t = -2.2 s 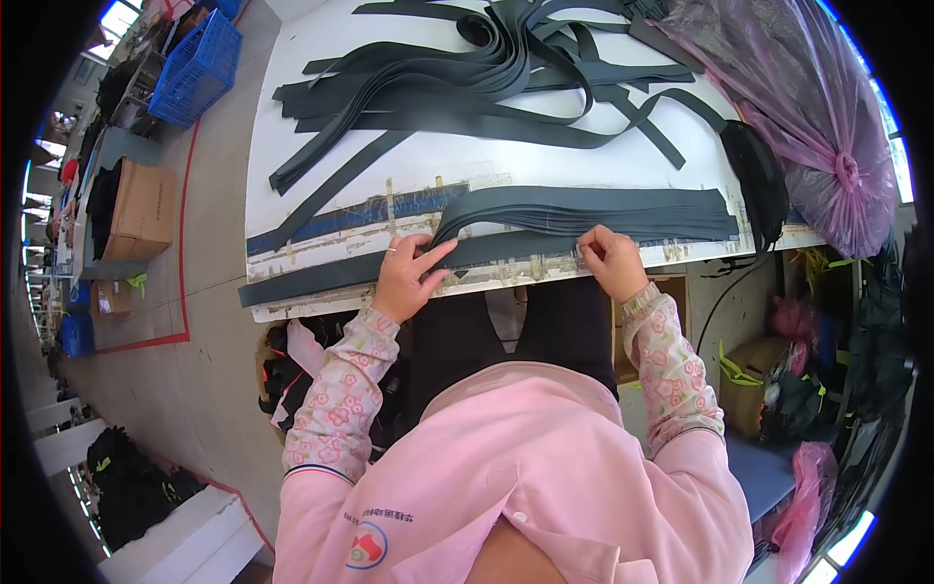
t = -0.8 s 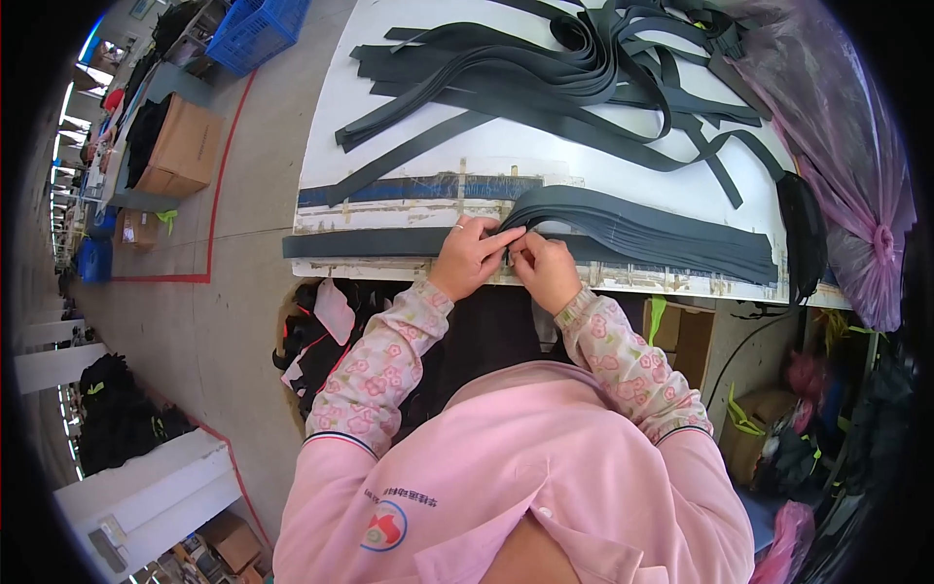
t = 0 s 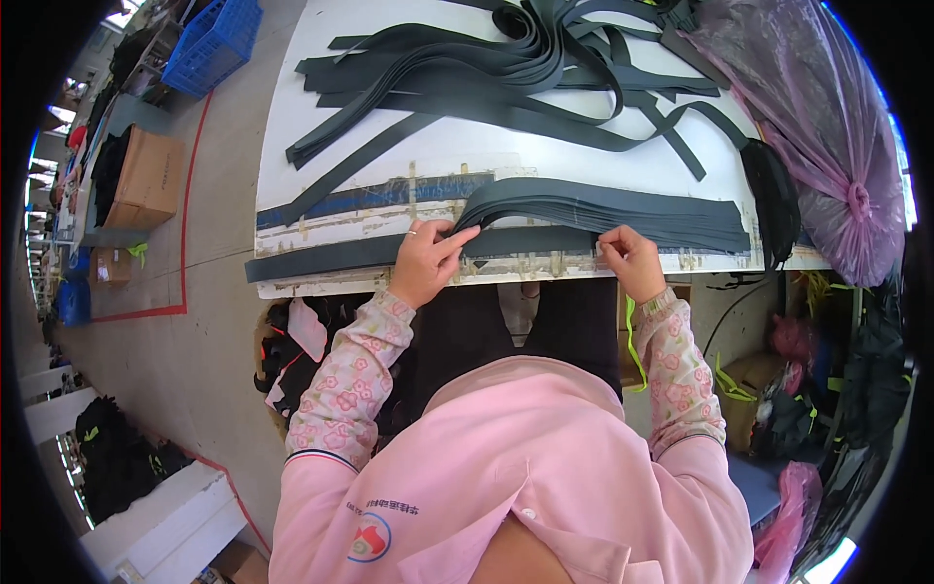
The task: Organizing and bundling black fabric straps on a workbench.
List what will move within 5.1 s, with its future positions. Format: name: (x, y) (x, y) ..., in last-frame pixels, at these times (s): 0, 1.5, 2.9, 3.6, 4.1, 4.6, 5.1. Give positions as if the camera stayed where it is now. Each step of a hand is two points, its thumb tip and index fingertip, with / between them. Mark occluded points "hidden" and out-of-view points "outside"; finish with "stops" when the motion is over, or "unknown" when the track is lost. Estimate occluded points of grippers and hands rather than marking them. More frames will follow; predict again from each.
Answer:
neat stack of dark straps: (518, 201) (578, 201) (858, 461) (617, 335) (639, 332) stops
black waist pouch: (771, 197) (771, 197) (771, 197) (771, 197) (771, 197) (796, 198) outside
left hand: (455, 253)/(477, 232) (451, 228)/(473, 199) (804, 214)/(784, 205) (538, 208)/(539, 220) (537, 223)/(538, 231) (497, 210)/(501, 217) (585, 233)/(590, 240)
right hand: (602, 246)/(602, 244) (520, 258)/(528, 250) unknown

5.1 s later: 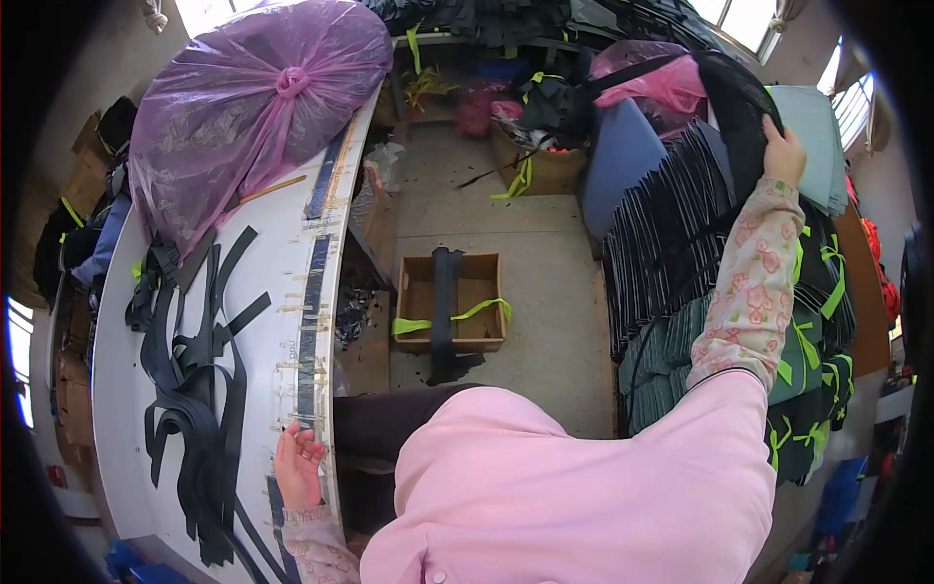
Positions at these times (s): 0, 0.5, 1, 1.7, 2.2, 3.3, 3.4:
large bunch of loose dark straps: (182, 394) (182, 394) (182, 394) (182, 394) (191, 446) (136, 484) (133, 485)
left hand: (285, 437)/(296, 426) (328, 411)/(339, 401) (276, 483)/(280, 476) (278, 476)/(282, 468) (271, 474)/(274, 466) (144, 474)/(140, 456) (137, 466)/(134, 449)
right hand: (764, 113)/(772, 121) (803, 287)/(802, 292) (635, 66)/(636, 52) (249, 433)/(210, 425) (252, 442)/(227, 437) (177, 459)/(142, 455) (174, 456)/(132, 448)

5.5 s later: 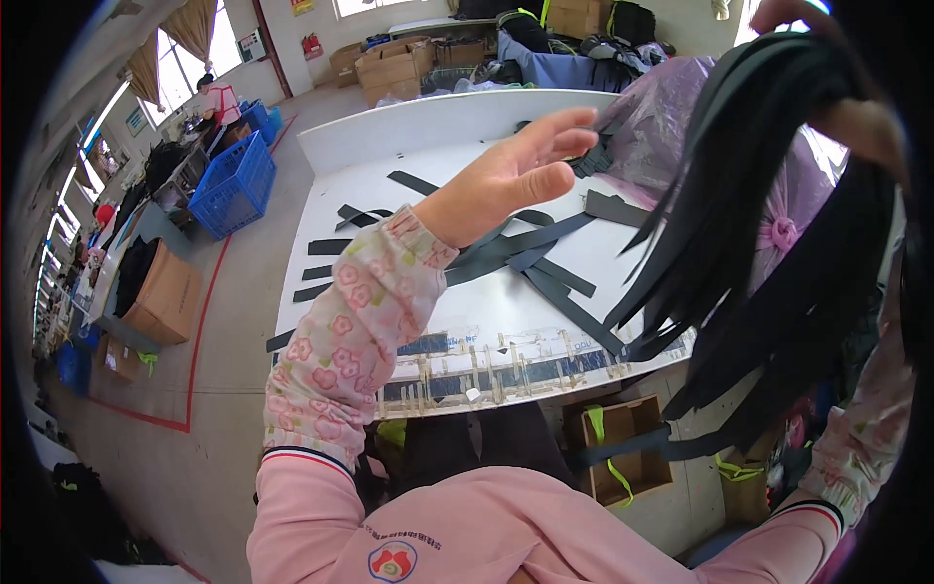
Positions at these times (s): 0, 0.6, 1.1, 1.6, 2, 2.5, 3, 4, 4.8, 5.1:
large bunch of loose dark straps: (781, 80) (596, 426) (709, 347) (783, 363) (782, 368) (768, 362) (518, 427) (361, 449) (318, 445) (313, 447)
left hand: (565, 193)/(577, 125) (567, 486)/(650, 306) (625, 450)/(700, 276) (751, 460)/(823, 306) (749, 472)/(832, 300) (601, 445)/(651, 337) (384, 450)/(388, 411) (360, 481)/(398, 464) (246, 428)/(261, 399) (244, 430)/(259, 400)
right hand: (775, 154)/(736, 82) (596, 487)/(592, 376) (719, 427)/(749, 327) (684, 510)/(730, 354) (717, 478)/(747, 362) (772, 412)/(793, 320) (648, 461)/(634, 406) (355, 463)/(353, 444) (356, 450)/(351, 425) (348, 450)/(339, 424)

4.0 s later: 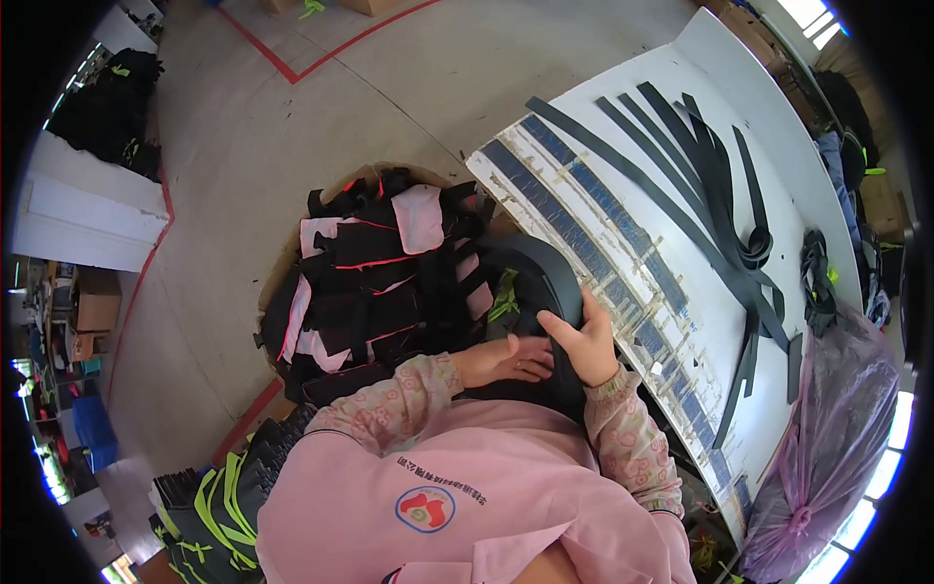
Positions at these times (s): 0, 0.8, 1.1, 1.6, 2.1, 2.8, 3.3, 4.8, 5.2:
large bunch of loose dark straps: (552, 307) (543, 269) (544, 270) (561, 261) (561, 242) (562, 246) (565, 258) (632, 253) (627, 244)
left hand: (511, 330)/(550, 346) (497, 162)/(545, 155) (494, 162)/(547, 155) (564, 199)/(593, 186) (596, 252)/(612, 215) (585, 267)/(618, 231) (558, 179)/(591, 167) (659, 318)/(688, 295) (640, 287)/(689, 263)
right hand: (542, 319)/(551, 294) (564, 313)/(569, 276) (569, 312)/(573, 269) (570, 270)/(581, 230) (583, 274)/(584, 223) (595, 278)/(582, 232) (548, 355)/(587, 300) (690, 279)/(706, 214) (701, 295)/(702, 268)

